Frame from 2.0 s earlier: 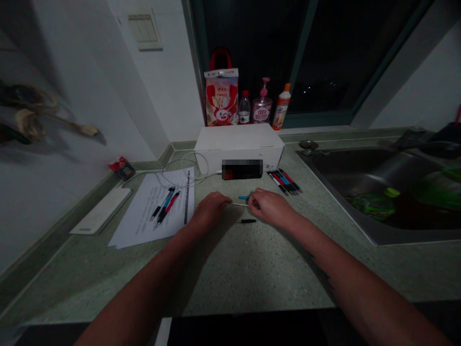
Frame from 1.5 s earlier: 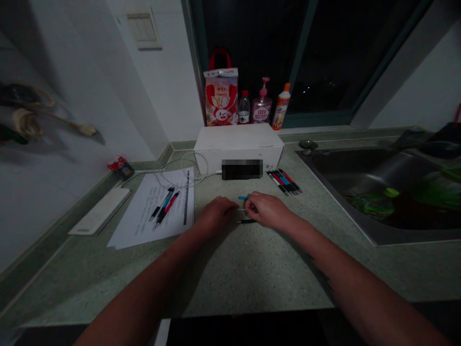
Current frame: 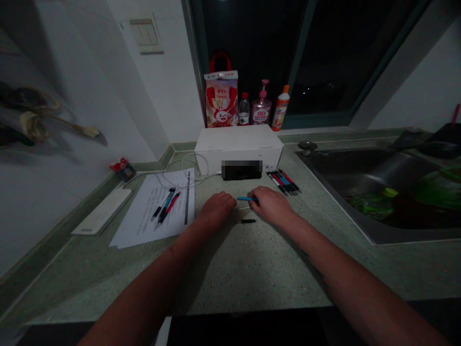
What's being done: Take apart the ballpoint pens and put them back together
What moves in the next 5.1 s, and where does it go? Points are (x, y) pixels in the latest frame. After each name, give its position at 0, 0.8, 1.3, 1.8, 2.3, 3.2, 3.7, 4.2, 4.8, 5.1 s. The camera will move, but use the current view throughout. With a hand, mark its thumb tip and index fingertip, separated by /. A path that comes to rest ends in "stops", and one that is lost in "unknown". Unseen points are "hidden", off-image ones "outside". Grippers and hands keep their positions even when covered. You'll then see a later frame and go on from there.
blue ballpoint pen (barrel): (245, 199) (243, 198) (243, 200) (252, 189) (262, 185) (253, 187) (252, 189) (246, 194) (242, 201) (241, 202)
black pen grip section: (248, 221) (248, 221) (248, 221) (248, 221) (248, 221) (248, 221) (235, 202) (225, 194) (230, 201) (229, 202)
thin white pen refill: (244, 209) (244, 209) (244, 209) (247, 208) (245, 195) (247, 179) (243, 183) (238, 191) hidden hidden
left hand: (231, 207)/(232, 209) (231, 198)/(232, 197) (232, 201)/(233, 200) (235, 212)/(236, 212) (230, 200)/(236, 200) (239, 209)/(238, 194) (234, 206)/(240, 202) (225, 196)/(231, 191) (231, 203)/(236, 200) (232, 205)/(237, 202)
right hand: (253, 201)/(252, 200) (249, 202)/(247, 200) (248, 203)/(244, 201) (251, 194)/(251, 190) (262, 187)/(259, 183) (253, 194)/(248, 183) (256, 194)/(245, 183) (253, 198)/(241, 192) (247, 202)/(241, 202) (245, 203)/(239, 203)

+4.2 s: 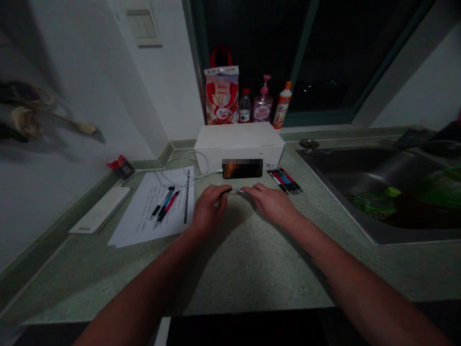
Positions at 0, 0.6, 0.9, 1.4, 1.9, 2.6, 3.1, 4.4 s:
blue ballpoint pen (barrel): (247, 193) (243, 200) (241, 201) (240, 202) (242, 201) (243, 198) (242, 198) (248, 204)
black pen grip section: (225, 192) (231, 200) (230, 201) (231, 202) (232, 200) (235, 197) (235, 198) (249, 219)
left hand: (225, 195)/(231, 189) (231, 202)/(236, 199) (232, 204)/(238, 201) (233, 205)/(237, 201) (232, 198)/(231, 199) (230, 197)/(229, 197) (230, 197)/(230, 198) (251, 227)/(251, 226)
right hand: (254, 197)/(241, 190) (248, 201)/(241, 201) (246, 202)/(239, 202) (242, 203)/(241, 206) (244, 201)/(242, 203) (245, 199)/(243, 202) (244, 200)/(242, 202) (246, 192)/(244, 184)

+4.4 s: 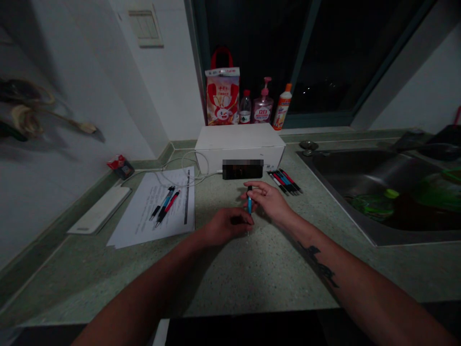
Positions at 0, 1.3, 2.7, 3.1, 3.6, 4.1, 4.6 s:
blue ballpoint pen (barrel): (249, 205) (284, 178) (287, 180) stops
red ballpoint pen (barrel): (171, 203) (171, 203) (209, 192) (235, 202) (239, 198) (242, 202) (245, 203)
black pen grip section: (161, 215) (161, 215) hidden hidden hidden (229, 203) (231, 204)
left hand: (252, 228)/(251, 227) (237, 208)/(240, 206) (207, 197)/(208, 195) (232, 206)/(235, 202) (229, 199)/(233, 205) (234, 205)/(238, 204) (235, 206)/(238, 205)
right hand: (247, 193)/(245, 184) (293, 180)/(288, 174) (248, 197)/(243, 192) (247, 196)/(244, 200) (248, 194)/(245, 194) (244, 202)/(244, 207) (242, 205)/(242, 207)

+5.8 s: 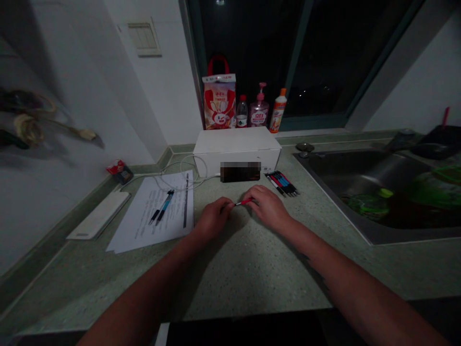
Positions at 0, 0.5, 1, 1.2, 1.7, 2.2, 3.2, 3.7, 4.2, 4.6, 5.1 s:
red ballpoint pen (barrel): (246, 202) (253, 190) (244, 202) (246, 199) (246, 191) (245, 201) (242, 203) stops
black pen grip section: (228, 207) (231, 215) (235, 223) (235, 223) (235, 223) (235, 223) (235, 223) (233, 220) (222, 205) stops
thin white pen refill: hidden (248, 214) (250, 221) (250, 221) (250, 221) (250, 221) (250, 221) (244, 219) (237, 203) (239, 205) (237, 213)
left hand: (231, 205)/(233, 210) (234, 216)/(237, 216) (234, 203)/(236, 208) (237, 206)/(239, 209) (229, 204)/(232, 202) (226, 211)/(234, 209) (228, 208)/(230, 209) (235, 221)/(236, 219) (225, 208)/(229, 205) (224, 206)/(226, 207) (224, 204)/(225, 198)
right hand: (245, 202)/(244, 203) (254, 190)/(248, 189) (242, 205)/(240, 201) (241, 203)/(242, 195) (247, 196)/(244, 194) (250, 202)/(246, 202) (248, 204)/(243, 202) (241, 209)/(240, 210) (248, 202)/(247, 204) (250, 203)/(248, 206) (246, 208)/(243, 208)

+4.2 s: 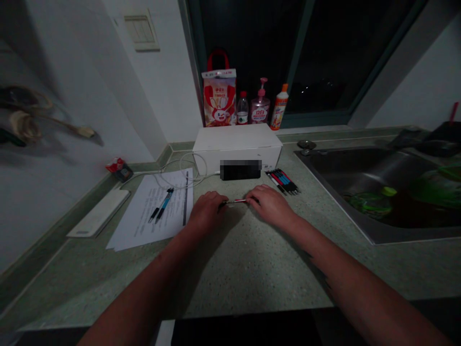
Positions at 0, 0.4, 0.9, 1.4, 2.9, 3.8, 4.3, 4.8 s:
black pen grip section: (222, 204) (219, 204) (219, 202) (236, 200) (243, 203) (242, 221) (239, 202) (239, 201)
thin white pen refill: (237, 202) (239, 204) (237, 212) stops
left hand: (225, 206)/(229, 203) (223, 204)/(226, 206) (224, 203)/(225, 196) (231, 204)/(233, 204) (226, 200)/(231, 198) (216, 203)/(219, 203) (232, 204)/(232, 203) (234, 204)/(232, 204)
right hand: (248, 200)/(247, 202) (250, 201)/(248, 205) (246, 206)/(243, 206) (243, 200)/(241, 202) (242, 208)/(237, 205) (242, 223)/(241, 222) (242, 207)/(242, 204) (240, 205)/(239, 202)

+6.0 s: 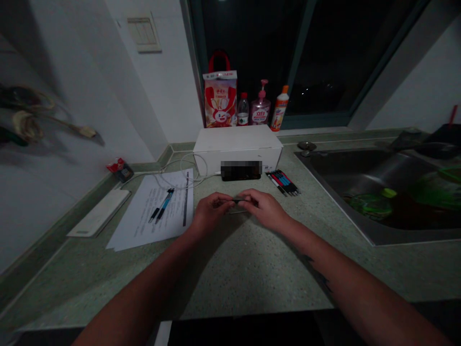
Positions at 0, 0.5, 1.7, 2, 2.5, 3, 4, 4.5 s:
black pen grip section: (240, 200) (237, 201) (246, 221) stops
left hand: (233, 204)/(232, 202) (233, 204)/(232, 202) (239, 222)/(241, 220) (230, 211)/(230, 209) (223, 201)/(227, 203) (227, 205)/(232, 208) (227, 203)/(230, 205) (228, 203)/(231, 203)
right hand: (242, 204)/(240, 201) (241, 203)/(240, 205) (246, 206)/(247, 208) (251, 210)/(250, 212) (251, 206)/(251, 208) (249, 206)/(250, 209) (251, 203)/(251, 203) (248, 204)/(247, 204)

